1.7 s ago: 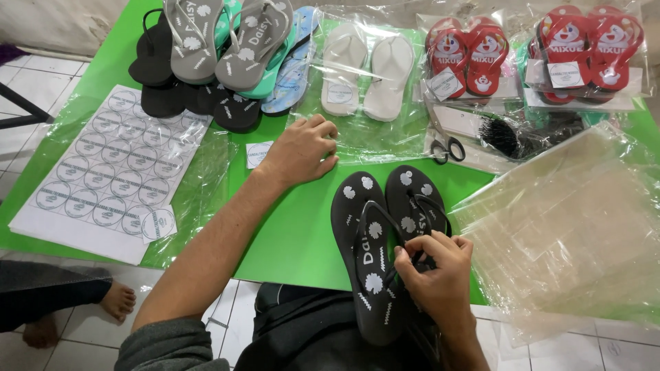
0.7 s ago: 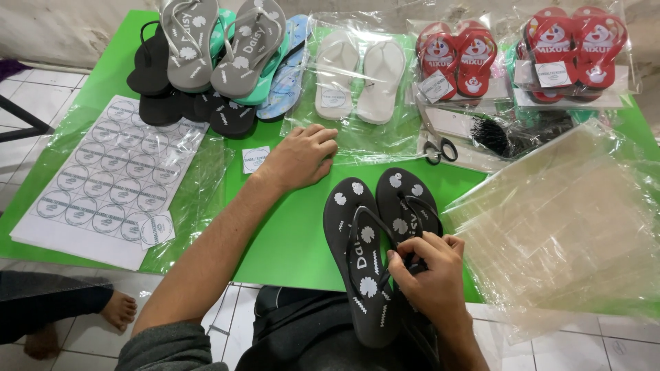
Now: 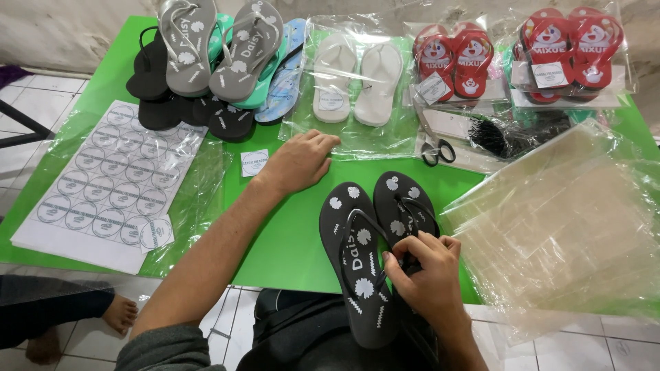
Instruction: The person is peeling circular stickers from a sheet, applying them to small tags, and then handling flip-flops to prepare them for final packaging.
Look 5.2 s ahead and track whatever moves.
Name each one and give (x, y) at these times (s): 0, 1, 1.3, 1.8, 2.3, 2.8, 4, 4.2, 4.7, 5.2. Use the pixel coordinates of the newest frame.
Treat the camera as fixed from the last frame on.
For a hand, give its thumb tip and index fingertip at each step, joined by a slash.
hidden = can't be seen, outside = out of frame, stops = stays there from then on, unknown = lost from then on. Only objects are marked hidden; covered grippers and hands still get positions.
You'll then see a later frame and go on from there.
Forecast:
left hand: (327, 159)/(335, 140) (321, 156)/(325, 149) (324, 151)/(332, 140) (325, 162)/(347, 122) (337, 164)/(347, 116) (335, 159)/(347, 112) stops
right hand: (388, 257)/(395, 261) (386, 257)/(395, 260) (386, 258)/(395, 261) (387, 257)/(395, 262) (387, 261)/(394, 266) (384, 248)/(394, 233) (342, 111)/(342, 70) (347, 112)/(370, 72) (332, 106)/(373, 45) (321, 105)/(356, 37)

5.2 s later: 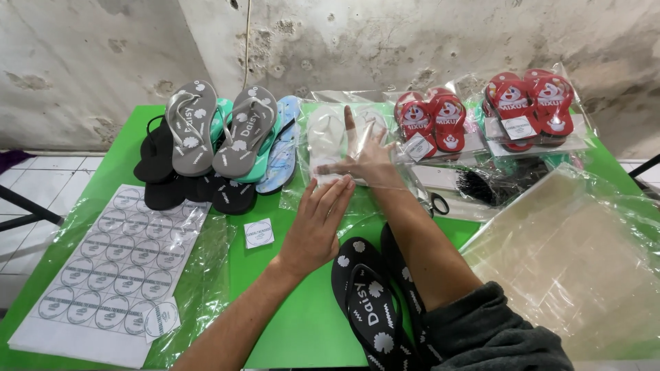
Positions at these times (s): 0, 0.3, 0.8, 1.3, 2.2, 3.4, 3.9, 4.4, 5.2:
clear plastic bag with white flip-flops: (348, 153) (344, 154) (343, 158) (341, 160) (332, 157) (334, 152) stops
left hand: (321, 224)/(354, 180) (318, 222)/(349, 178) (324, 218)/(342, 177) (322, 219)/(341, 176) (316, 218)/(339, 175) (324, 206)/(325, 172) (320, 208)/(322, 172) (319, 207)/(318, 170) (315, 199)/(309, 193)
right hand: (319, 167)/(347, 105) (339, 163)/(332, 142) (409, 286)/(407, 265) (392, 322)/(420, 290) (372, 225)/(350, 189) (422, 200)/(415, 185) (433, 187)/(447, 170) (426, 197)/(440, 172) (439, 187)/(443, 166)

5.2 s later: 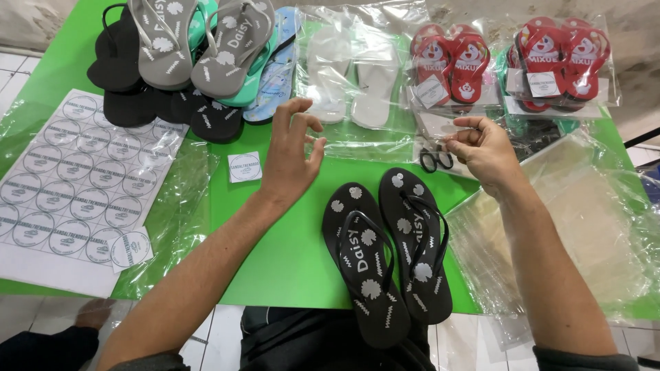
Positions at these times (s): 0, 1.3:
right hand: (449, 144)/(457, 121) (457, 150)/(472, 123)

